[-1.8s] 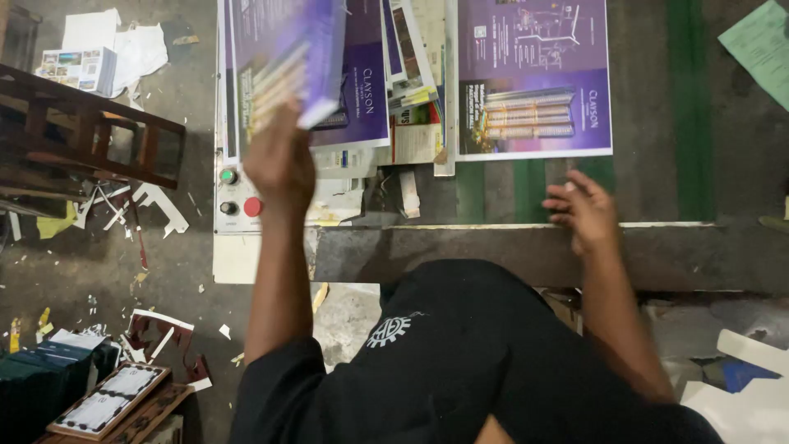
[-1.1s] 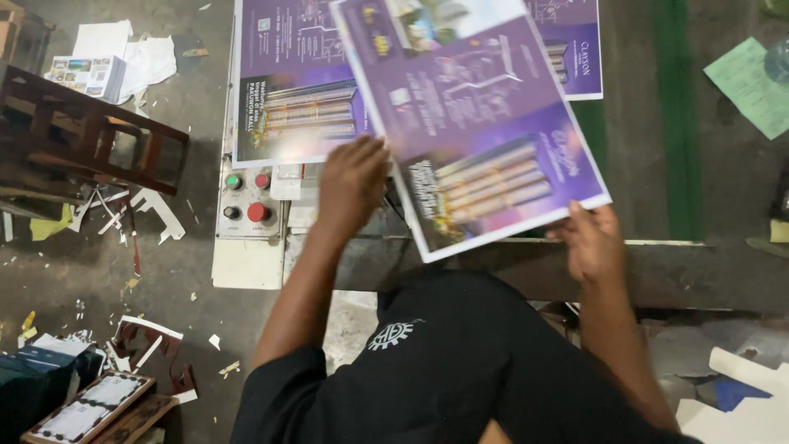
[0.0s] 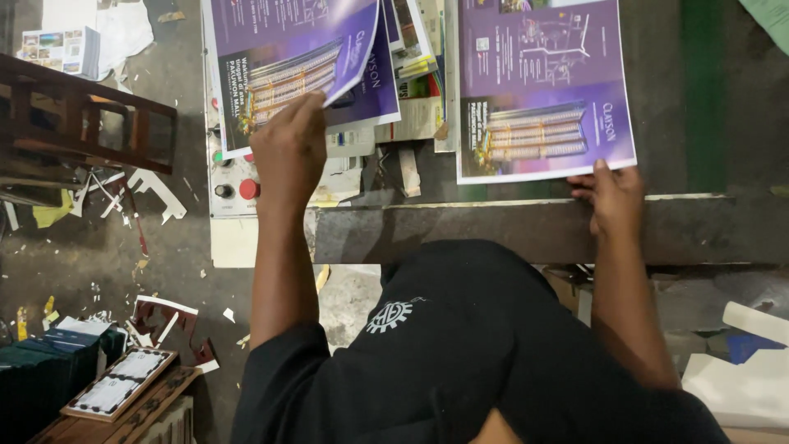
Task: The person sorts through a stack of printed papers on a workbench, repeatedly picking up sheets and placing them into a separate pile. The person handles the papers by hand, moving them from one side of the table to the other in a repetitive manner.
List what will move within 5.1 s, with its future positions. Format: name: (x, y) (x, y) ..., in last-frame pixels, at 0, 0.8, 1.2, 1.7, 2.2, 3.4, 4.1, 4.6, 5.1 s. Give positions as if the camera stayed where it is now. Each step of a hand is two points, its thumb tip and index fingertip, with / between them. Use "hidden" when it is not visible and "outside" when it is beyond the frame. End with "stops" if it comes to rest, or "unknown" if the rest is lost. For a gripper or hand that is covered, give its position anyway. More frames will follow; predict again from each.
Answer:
purple printed brochure sheet: (542, 62) outside hidden hidden hidden hidden hidden hidden hidden
purple printed brochure sheet: (293, 37) (404, 47) (521, 58) (552, 88) (542, 48) outside hidden hidden hidden
purple printed brochure sheet: (367, 86) (367, 86) (367, 86) (302, 32) (306, 31) (540, 80) (551, 92) (543, 32) outside
purple printed brochure sheet: hidden hidden hidden hidden hidden outside (285, 15) (304, 22) (384, 38)
left hand: (319, 112)/(323, 99) (476, 193)/(473, 162) (360, 148)/(336, 111) (342, 129)/(339, 118) (343, 122)/(342, 110) (339, 111)/(293, 66) (295, 88)/(297, 86) (328, 121)/(326, 112) (470, 186)/(469, 163)
right hand: (599, 161)/(602, 154) (501, 161)/(488, 157) (618, 182)/(613, 173) (619, 211)/(615, 204) (599, 158)/(598, 151) (620, 189)/(624, 174) (613, 205)/(612, 195) (601, 140)/(601, 130) (499, 176)/(490, 159)

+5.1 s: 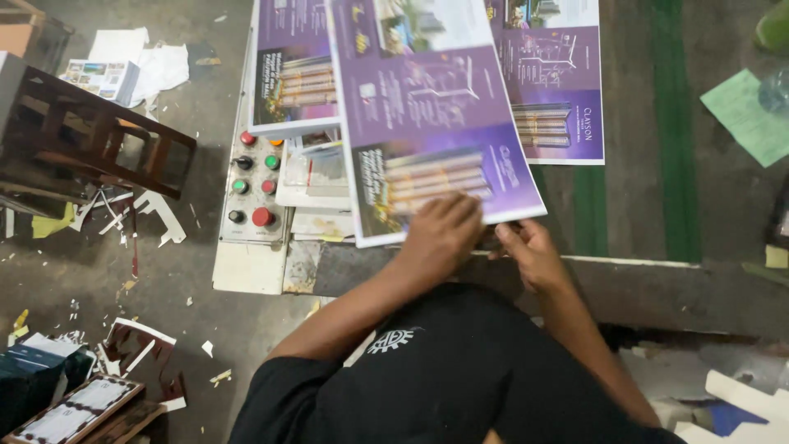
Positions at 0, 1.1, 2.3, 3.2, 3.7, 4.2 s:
purple printed brochure sheet: (425, 99) (548, 162) (549, 52) (549, 52) hidden hidden
purple printed brochure sheet: (293, 43) (331, 31) (426, 107) (558, 157) (541, 136) (535, 82)
purple printed brochure sheet: hidden hidden (322, 40) (322, 40) (356, 44) (383, 77)
left hand: (477, 232)/(479, 211) (330, 107)/(329, 107) (479, 234)/(474, 214) (356, 127)/(329, 102) (329, 108)/(328, 111) (403, 210)/(400, 199)
right hand: (501, 232)/(493, 216) (601, 275)/(605, 263) (492, 233)/(485, 219) (608, 259)/(608, 250) (569, 241)/(569, 233) (546, 231)/(541, 222)

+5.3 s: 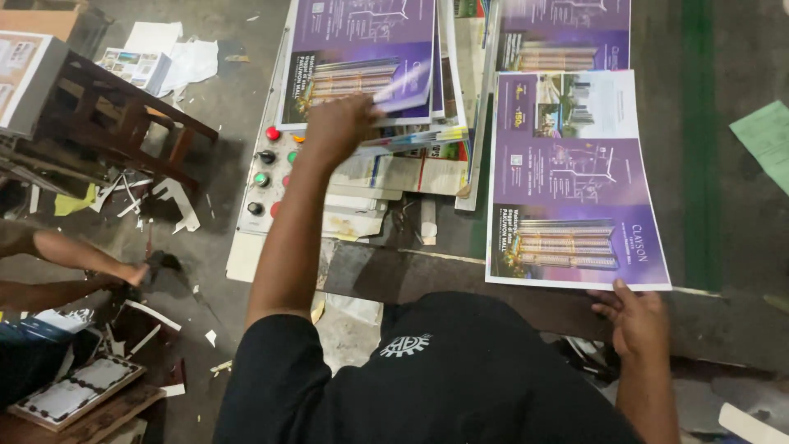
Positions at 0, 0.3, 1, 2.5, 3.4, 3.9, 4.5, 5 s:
purple printed brochure sheet: (571, 175) (570, 157) (571, 95) (571, 95) hidden hidden hidden hidden
purple printed brochure sheet: (360, 31) (368, 44) (416, 59) (593, 158) (614, 26) (614, 26) (614, 26) hidden
purple printed brochure sheet: hidden (411, 73) (411, 73) (367, 18) (408, 69) (520, 105) (581, 169) (572, 133)
purple printed brochure sheet: hidden hidden hidden (407, 65) (407, 65) (407, 65) (375, 21) (401, 49)
left hand: (380, 113)/(363, 111) (370, 108)/(369, 107) (423, 180)/(422, 172) (357, 84)/(356, 84) (423, 189)/(423, 174) (465, 200)/(473, 176) (371, 109)/(364, 102) (387, 132)/(388, 133)
right hand: (617, 281)/(617, 274) (600, 276)/(599, 267) (587, 243)/(584, 231) (622, 289)/(621, 279) (572, 228)/(570, 214) (576, 230)/(574, 220) (614, 282)/(615, 274) (586, 240)/(584, 235)

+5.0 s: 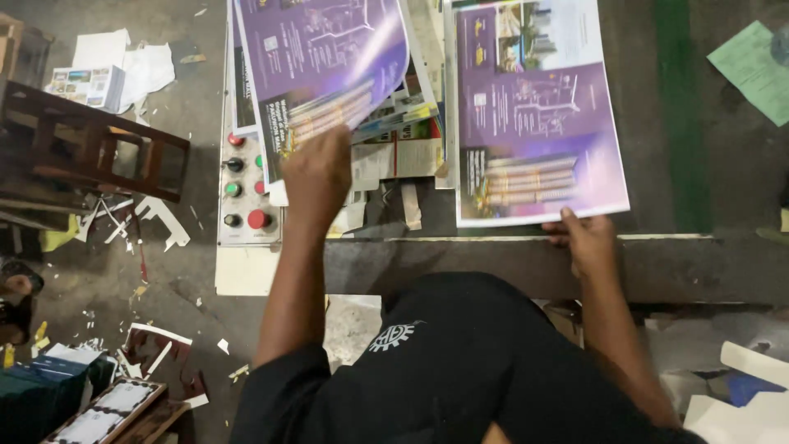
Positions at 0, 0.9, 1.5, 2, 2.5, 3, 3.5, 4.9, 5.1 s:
purple printed brochure sheet: (534, 105) (544, 18) (544, 18) hidden hidden hidden hidden hidden hidden
purple printed brochure sheet: (327, 55) (407, 97) (537, 156) (538, 113) (511, 59) (511, 59) (511, 59) hidden hidden
purple printed brochure sheet: hidden (261, 31) (297, 5) (331, 41) (334, 55) (421, 97) (538, 152) (532, 58) (532, 58)
purple printed brochure sheet: hidden hidden hidden hidden (239, 50) (239, 50) (239, 50) (345, 90) (406, 94)
left hand: (343, 136)/(344, 137) (439, 186)/(443, 172) (324, 122)/(317, 115) (339, 131)/(336, 132) (369, 177)/(365, 168) (469, 225)/(474, 200) (340, 125)/(327, 110) (413, 196)/(408, 181) (477, 218)/(475, 200)
right hand: (565, 210)/(564, 204) (533, 182)/(528, 173) (612, 251)/(610, 243) (589, 243)/(587, 234) (590, 193)/(588, 185) (528, 194)/(522, 184) (608, 251)/(605, 243) (558, 206)/(554, 195) (501, 213)/(496, 197)

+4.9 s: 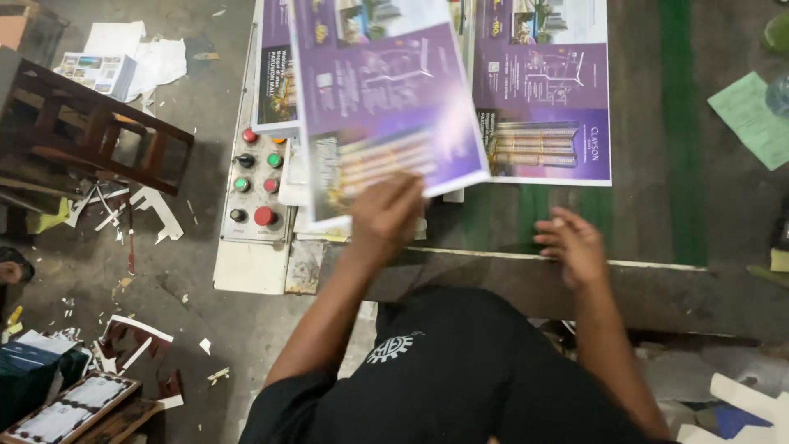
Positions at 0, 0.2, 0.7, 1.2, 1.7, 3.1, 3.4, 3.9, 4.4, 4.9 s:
purple printed brochure sheet: (385, 84) (432, 96) (449, 104) (537, 153) (540, 152) (542, 4) (542, 4) hidden hidden hidden
purple printed brochure sheet: (277, 49) (277, 49) (277, 49) (319, 65) (345, 27) (465, 107) (547, 139) (560, 123) (556, 61) (556, 61)
purple printed brochure sheet: hidden hidden hidden hidden hidden (307, 29) (307, 29) (315, 44) (343, 40) (353, 34)
left hand: (423, 197)/(419, 182) (483, 224)/(482, 206) (459, 216)/(463, 192) (343, 117)/(330, 96) (341, 108)/(338, 115) (431, 171)/(433, 158) (357, 133)/(340, 89) (323, 69)/(326, 71) (349, 133)/(348, 125) (344, 85)/(345, 86)
right hand: (557, 220)/(554, 209) (503, 222)/(499, 206) (544, 200)/(540, 190) (613, 264)/(614, 252) (594, 270)/(593, 262) (549, 197)/(547, 184) (600, 240)/(602, 229) (572, 234)/(568, 228) (568, 216)/(567, 203) (526, 215)/(520, 201)

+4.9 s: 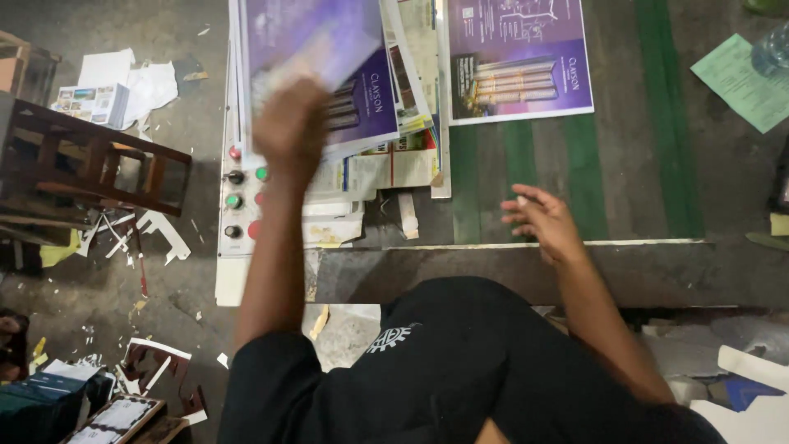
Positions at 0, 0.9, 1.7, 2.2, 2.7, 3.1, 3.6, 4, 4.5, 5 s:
purple printed brochure sheet: (308, 37) (536, 133) (491, 28) (491, 28) (491, 28) hidden hidden hidden hidden hidden
purple printed brochure sheet: (357, 86) (357, 86) (294, 48) (379, 82) (513, 124) (538, 137) (524, 76) outside stops
purple printed brochure sheet: hidden hidden (357, 73) (357, 73) (357, 73) (304, 45) (288, 28) (390, 63) (526, 101) (550, 144)
purple printed brochure sheet: hidden hidden hidden hidden hidden hidden (240, 29) (240, 29) (240, 29) (249, 1)
left hand: (317, 88)/(318, 89) (354, 152)/(341, 125) (315, 136)/(311, 134) (463, 208)/(463, 176) (341, 133)/(322, 109) (325, 124)/(315, 115) (300, 89)/(299, 90) (441, 197)/(447, 178) (360, 129)/(341, 97) (301, 75)/(303, 74)
right hand: (520, 201)/(514, 188) (622, 246)/(619, 238) (584, 185)/(584, 172) (491, 179)/(481, 171) (614, 232)/(611, 220) (612, 253)/(611, 244) (588, 181)/(585, 174) (511, 207)/(510, 187) (583, 218)/(579, 215) (603, 255)/(600, 249)

